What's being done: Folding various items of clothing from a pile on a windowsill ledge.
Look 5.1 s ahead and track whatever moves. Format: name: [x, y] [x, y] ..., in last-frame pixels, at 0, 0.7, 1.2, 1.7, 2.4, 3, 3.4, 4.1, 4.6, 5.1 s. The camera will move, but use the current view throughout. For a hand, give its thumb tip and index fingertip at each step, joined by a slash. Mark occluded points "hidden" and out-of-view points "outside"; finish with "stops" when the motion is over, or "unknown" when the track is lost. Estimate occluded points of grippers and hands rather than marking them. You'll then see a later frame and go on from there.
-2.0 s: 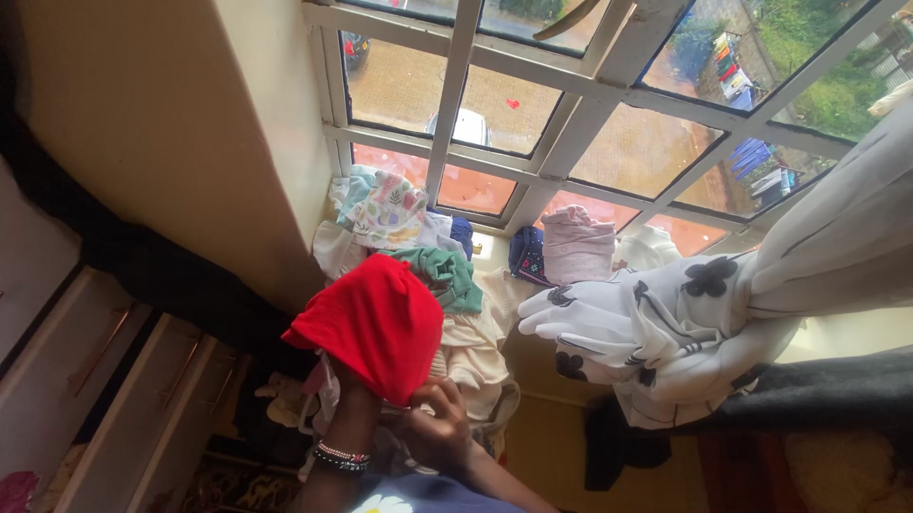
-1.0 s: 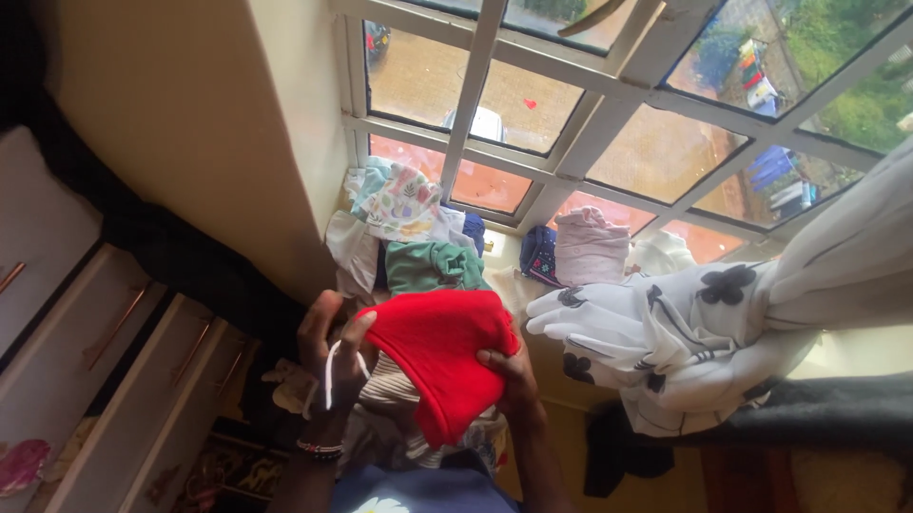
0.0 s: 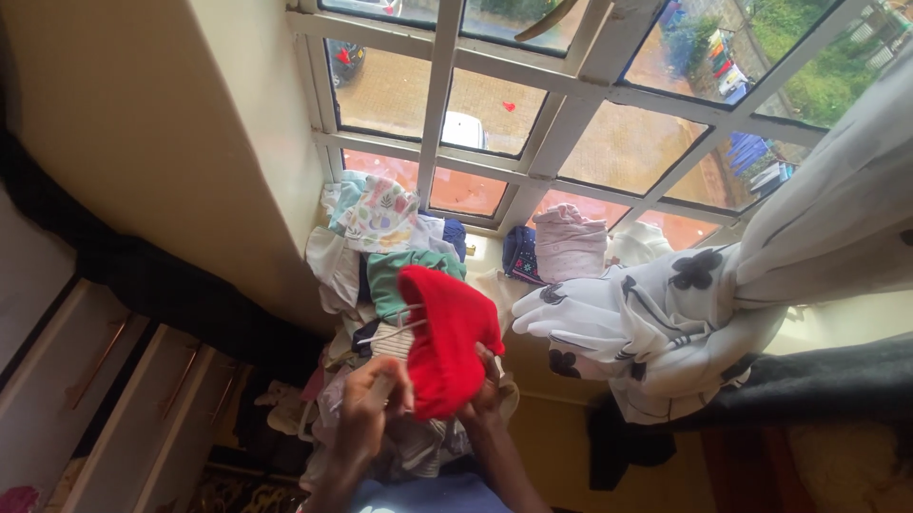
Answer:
red knit hat with white strings: [451, 339] [468, 345] [421, 327] [434, 322] [455, 315] [446, 347] [450, 347] [436, 355] [425, 363] [660, 410]
left hand: [386, 361]/[404, 374] [465, 396]/[448, 378] [382, 362]/[378, 340] [395, 350]/[385, 332] [455, 395]/[432, 385] [413, 338]/[414, 320] [400, 338]/[403, 322] [396, 353]/[405, 348] [360, 331]/[384, 325] [430, 334]/[453, 343]
right hand: [477, 348]/[467, 335] [444, 366]/[436, 354] [450, 342]/[425, 329] [458, 341]/[441, 327] [479, 338]/[451, 327] [474, 349]/[446, 338] [474, 349]/[464, 331] [435, 375]/[462, 315] [424, 390]/[449, 320] [589, 413]/[573, 360]

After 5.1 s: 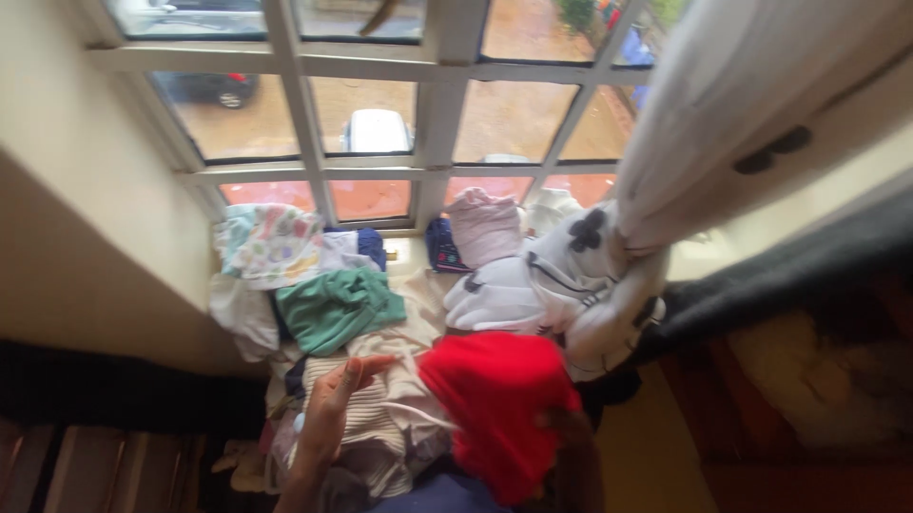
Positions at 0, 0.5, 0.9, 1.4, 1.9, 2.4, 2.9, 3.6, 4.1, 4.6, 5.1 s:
red knit hat with white strings: [499, 403] [802, 324] [785, 316] [652, 236] [615, 238] [615, 238] [615, 238] [615, 238] hidden hidden hidden
green baby pants: [338, 308] [338, 308] [338, 308] [338, 308] [338, 308] [359, 307] [287, 321] [343, 387] [347, 385] [347, 399] [333, 360]
knotted white curtain with black flowers: [599, 256] [599, 256] [495, 199] [562, 213] [558, 305] stops
left hand: [353, 361]/[384, 360] [501, 447]/[515, 417] [537, 370]/[533, 302] [545, 375]/[550, 315] [537, 387]/[551, 356] [380, 342]/[350, 315] [282, 350]/[281, 333] [277, 442]/[276, 408] [253, 448]/[237, 441] [289, 437]/[286, 422] [176, 366]/[173, 358]
right hand: [524, 387]/[501, 340] [675, 334]/[667, 312] [650, 320]/[636, 302] [603, 242]/[588, 246] [632, 275]/[643, 274] [470, 367]/[482, 344] [383, 352]/[393, 318] [431, 339]/[414, 328] [424, 355]/[432, 329] [408, 376]/[410, 361] [422, 268]/[430, 257]

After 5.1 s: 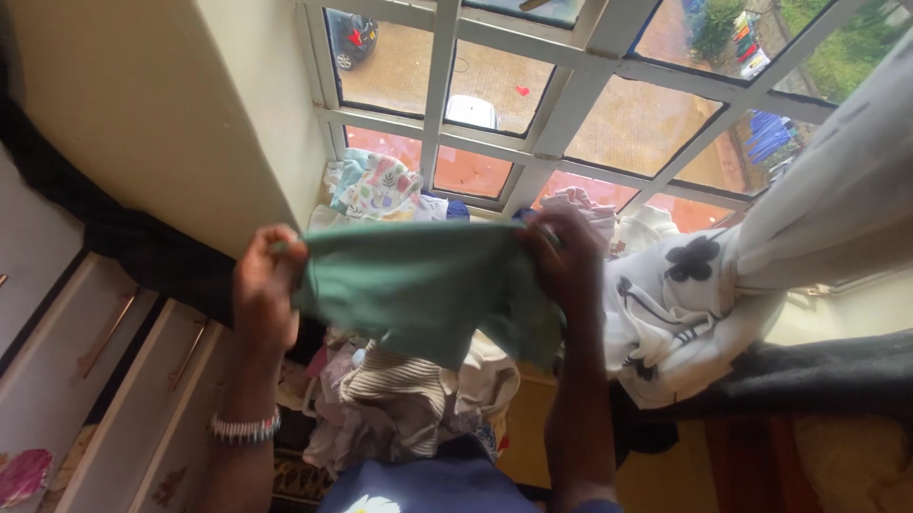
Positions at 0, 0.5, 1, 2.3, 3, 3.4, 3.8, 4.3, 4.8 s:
green baby pants: [421, 285] [424, 295] [401, 324] [403, 312] [416, 314] [399, 286] [418, 274] [416, 226] [413, 202]
left hand: [293, 244]/[290, 238] [385, 336]/[369, 320] [279, 325]/[294, 324] [327, 278]/[330, 280] [404, 297]/[406, 286] [460, 333]/[470, 308] [390, 259]/[401, 243] [360, 143]/[383, 143] [397, 156]/[397, 138]
right hand: [529, 227]/[539, 219] [491, 279]/[506, 279] [490, 336]/[489, 318] [489, 318]/[481, 318] [470, 332]/[482, 325] [462, 335]/[477, 316] [474, 292]/[484, 275] [463, 167]/[464, 144] [435, 150]/[456, 120]

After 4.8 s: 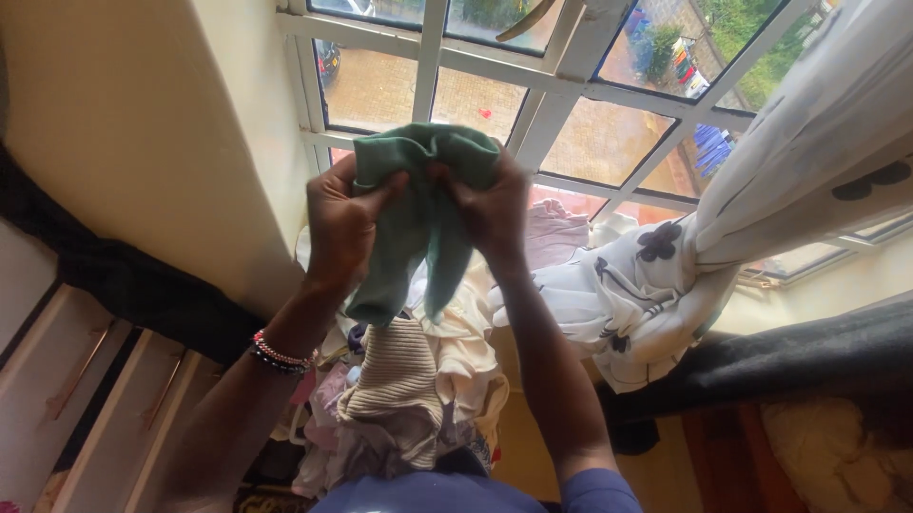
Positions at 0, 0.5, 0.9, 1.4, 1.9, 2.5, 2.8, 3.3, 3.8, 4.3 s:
green baby pants: [419, 211] [431, 234] [419, 257] [419, 255] [429, 239] [414, 204] [417, 166] [419, 216] [362, 343] [366, 333]
left hand: [399, 173]/[398, 156] [407, 181]/[399, 143] [392, 192]/[392, 182] [381, 189]/[383, 163] [385, 154]/[419, 160] [396, 142]/[390, 130] [381, 129]/[386, 115] [341, 182]/[358, 159] [250, 371]/[266, 352] [258, 350]/[279, 336]
right hand: [434, 166]/[451, 140] [451, 171]/[482, 152] [454, 216]/[447, 188] [468, 196]/[491, 185] [445, 151]/[465, 136] [490, 165]/[435, 136] [390, 296]/[413, 268] [466, 305]/[477, 302] [481, 346]/[483, 343] [478, 316]/[475, 318]

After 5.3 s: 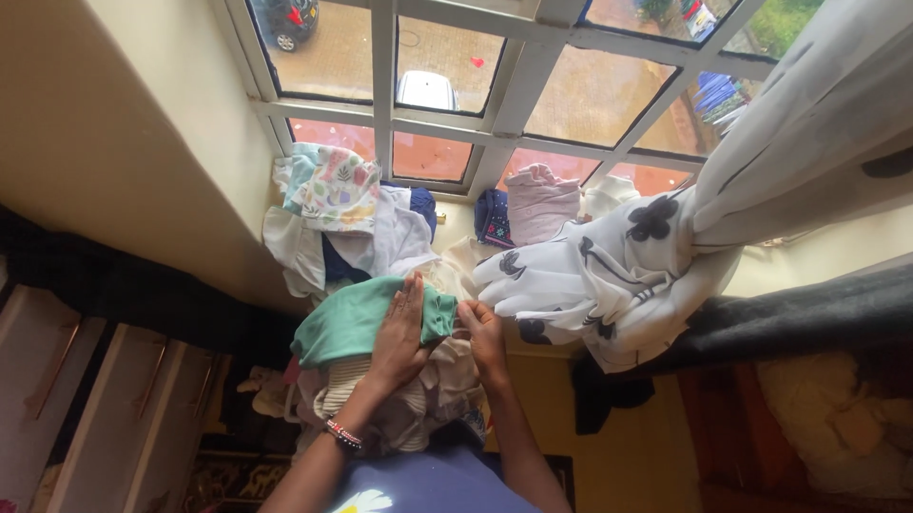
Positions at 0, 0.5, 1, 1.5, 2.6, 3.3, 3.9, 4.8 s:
green baby pants: [368, 319] [368, 318] [364, 315] [364, 313] [365, 316] [362, 315] [362, 314] [389, 296]
left hand: [445, 338]/[417, 279] [445, 338]/[413, 278] [442, 333]/[417, 277] [446, 339]/[421, 279] [435, 322]/[417, 278] [449, 332]/[413, 275] [436, 330]/[416, 276] [454, 335]/[434, 287]
right hand: [462, 306]/[458, 310] [452, 312]/[454, 305] [458, 306]/[459, 301] [448, 303]/[447, 293] [464, 334]/[466, 339] [446, 321]/[449, 328] [444, 311]/[434, 315] [479, 282]/[474, 280]

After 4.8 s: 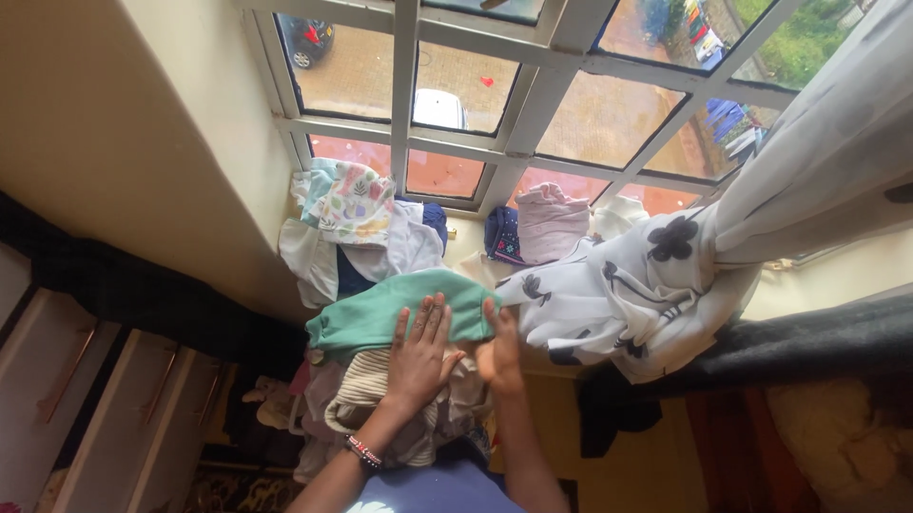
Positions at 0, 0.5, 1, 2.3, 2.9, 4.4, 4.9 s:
green baby pants: [399, 311] [416, 300] [445, 301] [387, 335] [394, 325] [411, 302] [382, 348]
left hand: [462, 352]/[444, 303] [415, 323]/[406, 286] [399, 345]/[417, 320] [312, 357]/[305, 349] [315, 370]/[313, 362] [367, 321]/[356, 306] [342, 349]/[371, 310]
right hand: [489, 300]/[483, 297] [458, 297]/[467, 278] [490, 228]/[496, 186] [394, 313]/[408, 267] [366, 340]/[350, 307] [393, 359]/[390, 309] [382, 374]/[374, 351]

